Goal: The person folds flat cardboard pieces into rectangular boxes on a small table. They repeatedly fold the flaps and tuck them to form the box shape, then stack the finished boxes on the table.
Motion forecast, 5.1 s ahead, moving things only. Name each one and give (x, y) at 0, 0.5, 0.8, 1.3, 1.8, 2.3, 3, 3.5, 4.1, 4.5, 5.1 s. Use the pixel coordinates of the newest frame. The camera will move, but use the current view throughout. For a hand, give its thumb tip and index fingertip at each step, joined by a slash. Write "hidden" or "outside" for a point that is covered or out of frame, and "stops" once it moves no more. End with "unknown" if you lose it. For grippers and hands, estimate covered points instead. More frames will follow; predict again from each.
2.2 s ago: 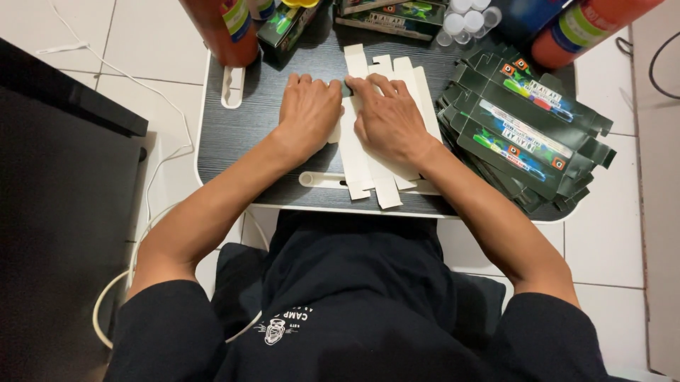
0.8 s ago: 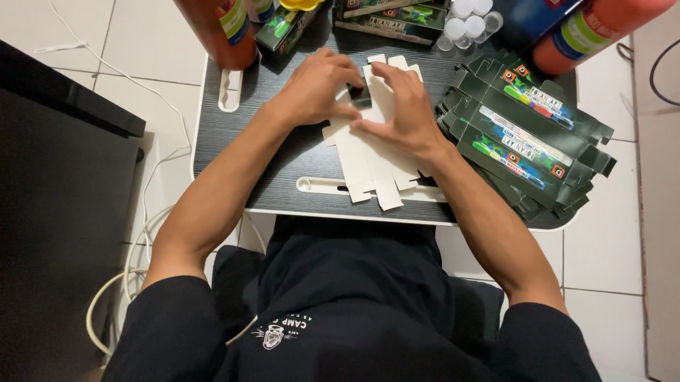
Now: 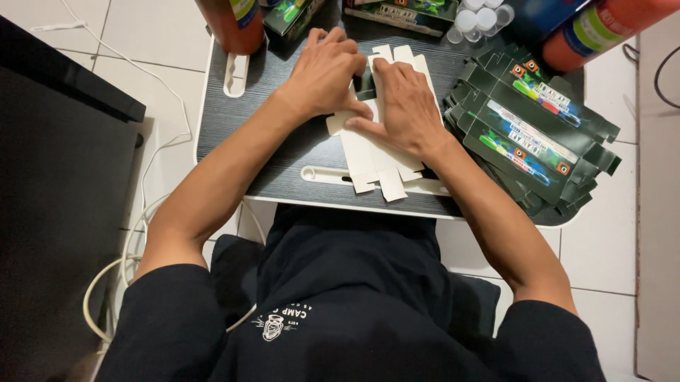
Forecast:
dark green printed cardboard box blank with white inside: (382, 122) (379, 126) (377, 127) (381, 140) (383, 139) (383, 138) (379, 135) (380, 135) (383, 132) (381, 130) (378, 124)
left hand: (369, 119)/(353, 79) (360, 58)/(361, 56) (369, 63)/(357, 46) (360, 58)/(359, 51) (352, 83)/(362, 62) (358, 72)/(353, 57) (383, 79)/(377, 47) (384, 71)/(378, 73) (368, 77)/(371, 69) (373, 85)/(373, 84) (372, 85)/(365, 81)
right hand: (343, 123)/(374, 69) (359, 125)/(377, 65) (360, 124)/(373, 73) (359, 123)/(376, 63) (354, 113)/(362, 60) (350, 121)/(371, 55) (368, 120)/(382, 82) (369, 119)/(391, 66) (371, 120)/(386, 77) (375, 114)/(385, 74) (373, 107)/(390, 68)

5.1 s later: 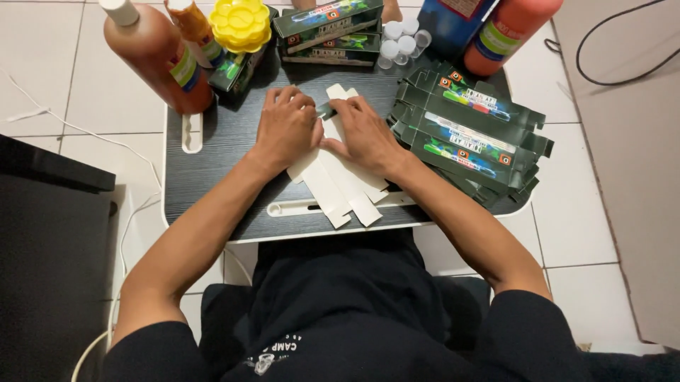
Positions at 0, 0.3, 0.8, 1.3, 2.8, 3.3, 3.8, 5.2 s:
dark green printed cardboard box blank with white inside: (331, 155) (336, 157) (337, 153) (322, 153) (325, 165) (330, 103) (317, 138) (303, 152)
left hand: (319, 122)/(312, 119) (320, 125)/(315, 122) (325, 119)/(314, 115) (298, 97)/(302, 75) (318, 102)/(312, 101) (236, 75)/(216, 56) (268, 129)/(257, 108) (283, 103)/(284, 104)
right hand: (321, 142)/(328, 105) (321, 145)/(327, 115) (318, 132)/(333, 103) (323, 136)/(335, 98) (326, 129)/(341, 84) (370, 104)/(365, 108) (310, 207)/(302, 189) (318, 164)/(318, 144)

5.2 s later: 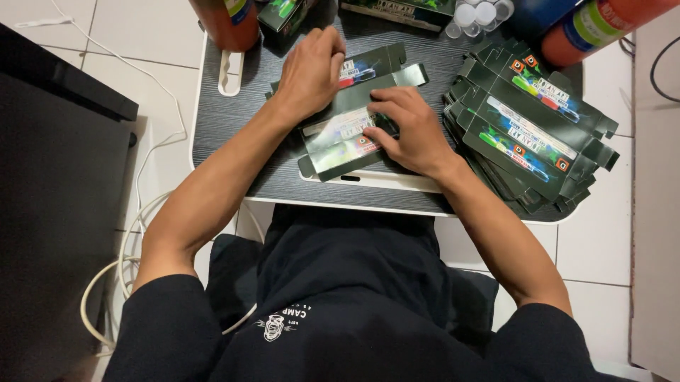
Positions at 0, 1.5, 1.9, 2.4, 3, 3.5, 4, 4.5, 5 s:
dark green printed cardboard box blank with white inside: (348, 114) (388, 90) (398, 95) (398, 88) (418, 80) (394, 84) (385, 87) (365, 117) (371, 125)
left hand: (337, 53)/(338, 54) (357, 93)/(364, 41) (398, 106)/(404, 57) (397, 99)/(389, 91) (381, 141)/(375, 142) (392, 99)/(389, 105) (373, 71)/(346, 60) (334, 84)/(326, 69) (361, 73)/(356, 33)
right hand: (364, 130)/(368, 107) (416, 79)/(457, 61) (411, 59)/(404, 48) (407, 62)/(402, 51) (453, 35)/(441, 37) (418, 43)/(409, 33) (399, 80)/(421, 51) (385, 100)/(396, 60) (419, 63)/(407, 55)

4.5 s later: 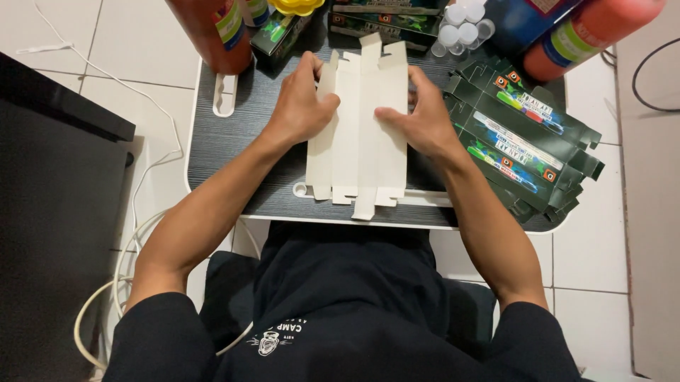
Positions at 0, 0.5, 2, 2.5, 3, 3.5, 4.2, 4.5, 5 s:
dark green printed cardboard box blank with white inside: (359, 127) (364, 134) (366, 146) (380, 148) (379, 152) (375, 146) (395, 135) (380, 101) (377, 93)
left hand: (328, 97)/(321, 83) (354, 86)/(348, 48) (367, 106)/(375, 73) (365, 95)/(374, 69) (368, 94)/(365, 66) (368, 90)/(343, 48) (361, 81)/(356, 72) (345, 83)/(328, 69) (373, 127)/(371, 119)
right hand: (377, 110)/(387, 73) (408, 75)/(397, 69) (393, 84)/(392, 88) (396, 73)/(393, 76) (374, 94)/(378, 94) (375, 86)/(386, 81) (391, 87)/(397, 74) (382, 80)/(384, 80) (438, 138)/(398, 102)

